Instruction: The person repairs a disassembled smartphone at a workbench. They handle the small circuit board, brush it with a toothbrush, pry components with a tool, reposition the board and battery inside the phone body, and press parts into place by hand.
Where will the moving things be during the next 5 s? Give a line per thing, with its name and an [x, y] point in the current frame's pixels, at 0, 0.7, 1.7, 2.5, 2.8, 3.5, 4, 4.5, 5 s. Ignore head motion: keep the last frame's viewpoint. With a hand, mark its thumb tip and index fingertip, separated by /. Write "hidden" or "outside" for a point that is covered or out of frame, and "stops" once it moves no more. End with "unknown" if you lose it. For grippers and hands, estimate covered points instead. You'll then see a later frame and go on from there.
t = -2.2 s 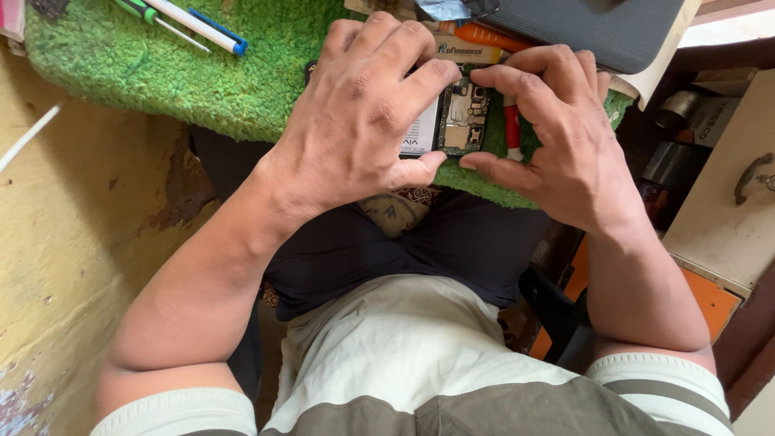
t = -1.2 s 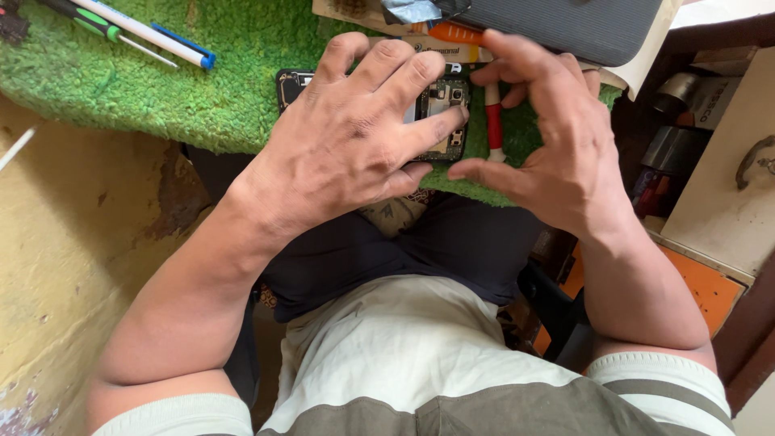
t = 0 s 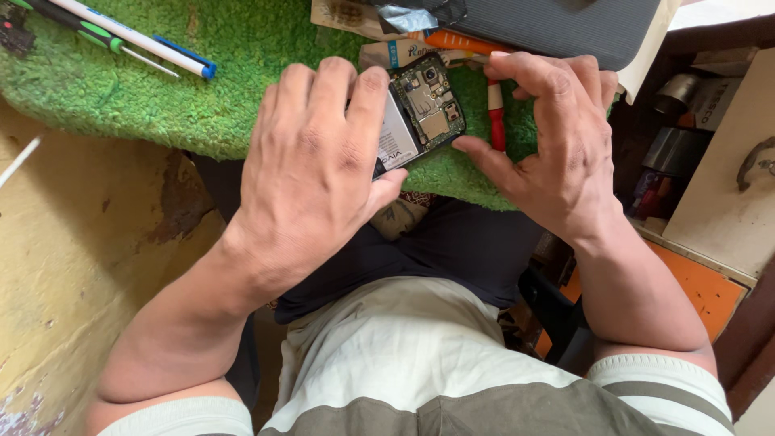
opened smartphone body with battery: [373, 128] [391, 152] [417, 181] stops
small phone circuit board: [429, 103] [413, 103] [412, 120] stops
red and white precision screwdriver: [496, 115] [496, 115] [496, 115] [496, 115] [496, 115] [521, 134] [507, 111] [507, 94] hidden
left hand: [396, 177]/[378, 72] [413, 178]/[353, 115] [405, 185]/[422, 135] [403, 187]/[434, 145] [400, 184]/[429, 145] stops
right hand: [459, 146]/[502, 68] [446, 176]/[454, 119] [456, 179]/[446, 134] [471, 156]/[461, 135] [482, 122]/[486, 100] [544, 123]/[524, 107] [513, 122]/[522, 95] [487, 125]/[511, 97] [456, 116]/[467, 115]

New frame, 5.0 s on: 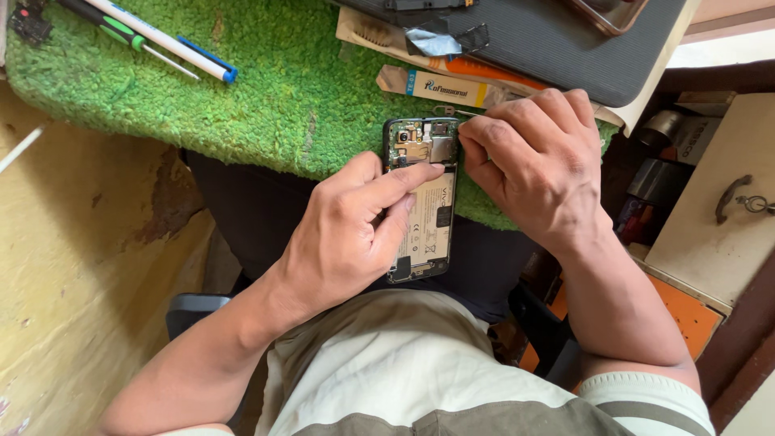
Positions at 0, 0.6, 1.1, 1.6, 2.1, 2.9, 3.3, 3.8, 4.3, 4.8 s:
left hand: [406, 199]/[436, 166] [407, 199]/[438, 167] [410, 199]/[437, 168] [409, 200]/[436, 170] [411, 200]/[439, 167] [410, 200]/[441, 169] [408, 201]/[441, 171] [405, 205]/[444, 172] [402, 207]/[446, 179] [397, 207]/[446, 178]
right hand: [463, 136]/[474, 136] [463, 136]/[467, 123] [479, 130]/[489, 126] [473, 122]/[483, 129] [473, 147]/[446, 111] [444, 137]/[446, 122] [440, 137]/[453, 126] [443, 142]/[455, 130] [456, 142]/[469, 124] [457, 139]/[472, 131]

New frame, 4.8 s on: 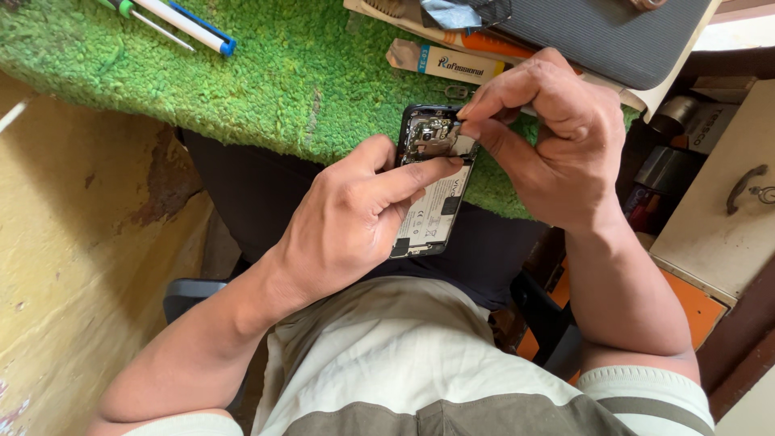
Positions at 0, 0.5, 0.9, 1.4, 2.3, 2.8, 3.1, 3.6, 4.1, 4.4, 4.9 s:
opened smartphone body with battery: [431, 183] [432, 181] [433, 181] [432, 182] [431, 181] [432, 179] [423, 162] [421, 163] [417, 150] [410, 131] [399, 134]
small phone circuit board: [440, 134] [452, 126] [457, 120] [455, 126] [448, 126] [460, 128] [467, 129] [455, 111] [468, 103] [472, 91] [472, 121]
left hand: [403, 193]/[456, 163] [401, 194]/[456, 163] [402, 196]/[455, 161] [410, 191]/[453, 161] [388, 194]/[450, 163] [416, 191]/[397, 114] [400, 163]/[411, 94] [404, 159]/[407, 88] [393, 142]/[416, 96] [411, 199]/[412, 79] [388, 183]/[431, 83]
right hand: [468, 122]/[485, 114] [485, 116]/[505, 101] [491, 110]/[512, 91] [496, 137]/[508, 94] [491, 116]/[511, 84] [500, 121]/[481, 99] [500, 125]/[498, 108] [506, 115]/[479, 82] [502, 110]/[492, 79] [495, 130]/[505, 50] [475, 159]/[486, 71]

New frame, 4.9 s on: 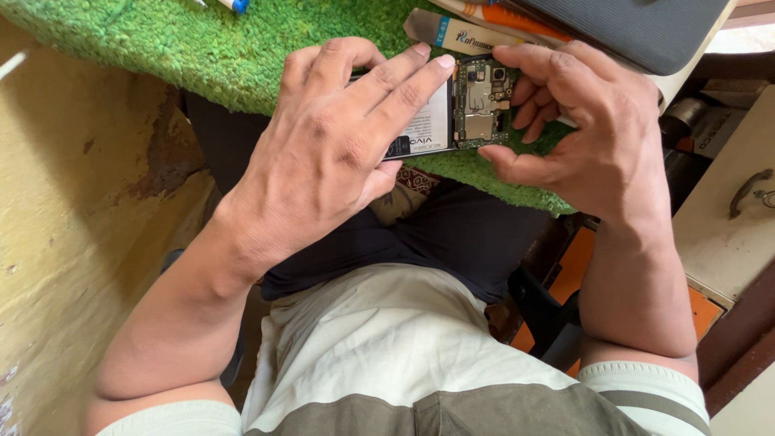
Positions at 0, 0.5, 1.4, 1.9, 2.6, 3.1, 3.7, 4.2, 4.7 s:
small phone circuit board: [483, 103] [556, 93] [569, 38] [557, 45] [487, 127] [493, 131] [485, 119] [481, 117] [478, 117]
left hand: [394, 164]/[446, 58] [417, 170]/[451, 97] [430, 159]/[457, 131] [433, 160]/[453, 134] [420, 162]/[446, 140] [426, 166]/[447, 145] [422, 170]/[446, 143] [421, 174]/[445, 148] [419, 171]/[436, 146]
right hand: [484, 143]/[502, 51] [542, 155]/[576, 39] [581, 104]/[637, 30] [581, 92]/[599, 26] [499, 120]/[518, 81] [482, 180]/[498, 73] [464, 161]/[517, 45] [466, 164]/[507, 34] [464, 165]/[515, 41]

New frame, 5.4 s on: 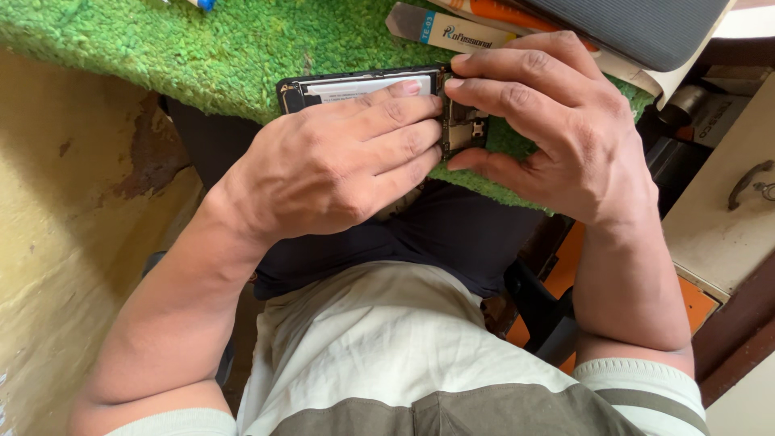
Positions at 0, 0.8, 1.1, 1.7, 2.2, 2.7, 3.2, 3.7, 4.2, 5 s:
opened smartphone body with battery: [381, 115] [380, 111] [380, 109] [379, 109] [384, 112] [385, 110] [385, 111] [385, 112] [387, 116] [429, 151]
small phone circuit board: [465, 115] [461, 113] [461, 110] [463, 110] [466, 107] [465, 109] [464, 108] [463, 107] [462, 104] [478, 103]
left hand: [409, 170]/[428, 143] [403, 168]/[423, 145] [402, 166]/[421, 147] [397, 159]/[416, 144] [383, 163]/[389, 63] [386, 162]/[442, 83] [386, 161]/[440, 84] [388, 165]/[438, 82] [398, 167]/[440, 84] [441, 198]/[403, 103]
right hand: [452, 162]/[457, 86] [459, 165]/[465, 92] [468, 155]/[462, 91] [467, 146]/[460, 86] [458, 145]/[479, 62] [458, 146]/[507, 27] [455, 149]/[528, 11] [455, 155]/[557, 10] [460, 156]/[548, 4] [509, 124]/[490, 99]

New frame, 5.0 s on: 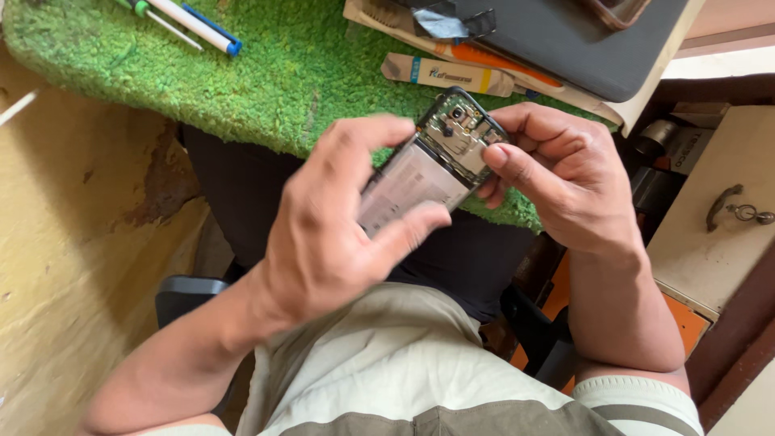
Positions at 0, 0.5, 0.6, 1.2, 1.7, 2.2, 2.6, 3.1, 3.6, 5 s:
opened smartphone body with battery: [421, 173] [428, 215] [428, 217] [434, 223] [450, 211] [447, 209] [451, 213] stops
small phone circuit board: [463, 131] [459, 164] [460, 169] [465, 178] [474, 171] [461, 155] [467, 160] [470, 157] [474, 157] [474, 181]
left hand: [433, 214]/[396, 130] [420, 182]/[411, 186] [421, 184]/[405, 192] [425, 194]/[406, 203] [440, 228]/[446, 179] [447, 209]/[445, 170] [450, 215]/[447, 176] [454, 215]/[453, 177] [457, 221]/[451, 174] [465, 218]/[444, 208]
right hand: [492, 150]/[474, 129] [478, 180]/[471, 147] [470, 188]/[471, 152] [471, 194]/[474, 160] [484, 182]/[492, 144] [441, 190]/[458, 166] [450, 180]/[469, 165] [467, 171]/[476, 157] [445, 178]/[466, 162] [478, 190]/[482, 188]

